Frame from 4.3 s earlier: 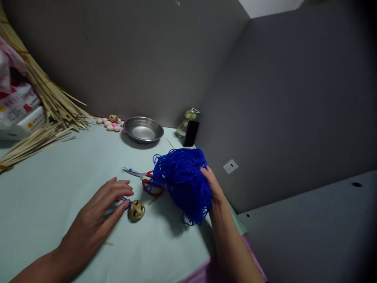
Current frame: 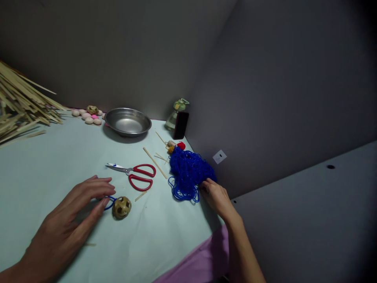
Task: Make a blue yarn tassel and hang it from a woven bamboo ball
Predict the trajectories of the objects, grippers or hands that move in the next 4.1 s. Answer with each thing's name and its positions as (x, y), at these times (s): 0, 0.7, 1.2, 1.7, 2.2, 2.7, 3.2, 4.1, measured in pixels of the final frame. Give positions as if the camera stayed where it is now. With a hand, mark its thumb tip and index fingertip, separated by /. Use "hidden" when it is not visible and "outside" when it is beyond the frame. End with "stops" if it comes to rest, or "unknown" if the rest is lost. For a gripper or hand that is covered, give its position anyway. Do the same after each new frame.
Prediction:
bundle of blue yarn: (190, 173) (190, 165) stops
red-handled scissors: (135, 173) (135, 173) (135, 173) (135, 173) (130, 170) (134, 178) (137, 168) (142, 163)
short strand of blue yarn: hidden hidden (111, 167) (55, 145) (64, 131) (77, 135) (89, 164) (106, 186)
right hand: (204, 190)/(200, 191) (192, 201)/(193, 203) (168, 176)/(163, 175) (159, 181)/(159, 180) (141, 180)/(136, 166) (146, 164)/(116, 184) (129, 165)/(127, 174) (125, 177)/(124, 182)

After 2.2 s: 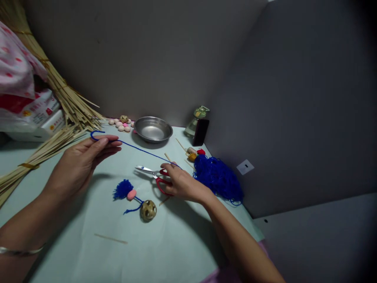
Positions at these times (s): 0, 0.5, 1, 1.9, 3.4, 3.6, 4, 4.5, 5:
red-handled scissors: (156, 175) (166, 185) (165, 174) (168, 169) stops
woven bamboo ball with blue tassel: (148, 210) (148, 210) (148, 210) (148, 210) (130, 150) (129, 150) (126, 151) (128, 148) (130, 149)
short strand of blue yarn: (110, 139) (119, 143) (126, 168) (138, 189) (155, 138) (152, 138) (138, 145) (137, 154) (146, 139)
left hand: (112, 136)/(116, 139) (120, 141)/(124, 144) (126, 163)/(131, 170) (146, 189)/(148, 203) (125, 143)/(131, 137) (121, 139)/(131, 138) (117, 135)/(126, 141) (133, 152)/(130, 140) (129, 149)/(130, 138)
right hand: (165, 186)/(160, 172) (176, 172)/(147, 188) (158, 171)/(154, 179) (153, 182)/(151, 186) (155, 135)/(154, 138) (152, 135)/(150, 136) (138, 143)/(135, 144) (135, 143)/(133, 144) (146, 138)/(147, 135)

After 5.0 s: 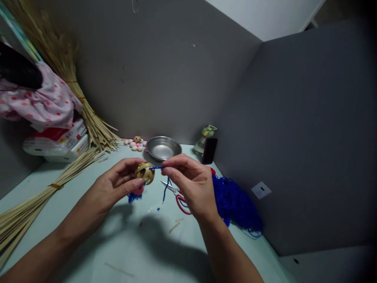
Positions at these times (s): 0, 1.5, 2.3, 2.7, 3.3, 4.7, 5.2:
woven bamboo ball with blue tassel: (145, 174) (133, 175) (139, 179) stops
short strand of blue yarn: (161, 169) (139, 179) (142, 178) (150, 188) (146, 190) (139, 175) (138, 175)
thin bamboo strip: (120, 270) hidden (160, 201) hidden hidden (159, 206) hidden
left hand: (144, 176)/(145, 163) (134, 167)/(136, 163) (136, 173)/(141, 166) (138, 174)/(143, 169) (140, 175)/(145, 169) (138, 175)/(142, 168) (138, 174)/(142, 169)
right hand: (161, 168)/(162, 166) (117, 268)/(117, 268) (147, 193)/(145, 183) (150, 181)/(146, 180) (149, 181)/(141, 187) (149, 188)/(139, 187) (147, 190)/(137, 190)

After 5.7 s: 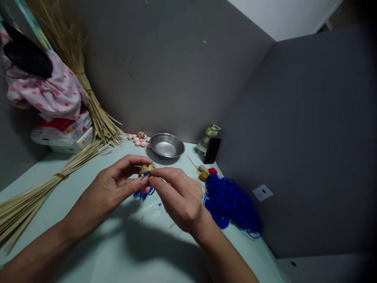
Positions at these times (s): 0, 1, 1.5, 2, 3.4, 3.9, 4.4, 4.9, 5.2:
woven bamboo ball with blue tassel: (146, 172) (145, 175) (145, 174) (148, 176) (144, 172) (146, 177) (143, 170) (140, 168) (145, 176)
thin bamboo strip: hidden (166, 209) (165, 206) hidden hidden (170, 208) (151, 212) (131, 217) (131, 217)
left hand: (149, 175)/(151, 163) (146, 170)/(149, 165) (149, 173)/(150, 164) (152, 176)/(151, 168) (150, 173)/(148, 163) (152, 177)/(150, 167) (146, 173)/(146, 160) (147, 173)/(145, 158) (152, 181)/(154, 166)
right hand: (156, 184)/(147, 181) (156, 189)/(145, 185) (157, 183)/(147, 181) (160, 180)/(151, 179) (159, 187)/(147, 185) (154, 185)/(146, 183) (163, 180)/(153, 181) (156, 185)/(150, 185) (158, 178)/(150, 176)

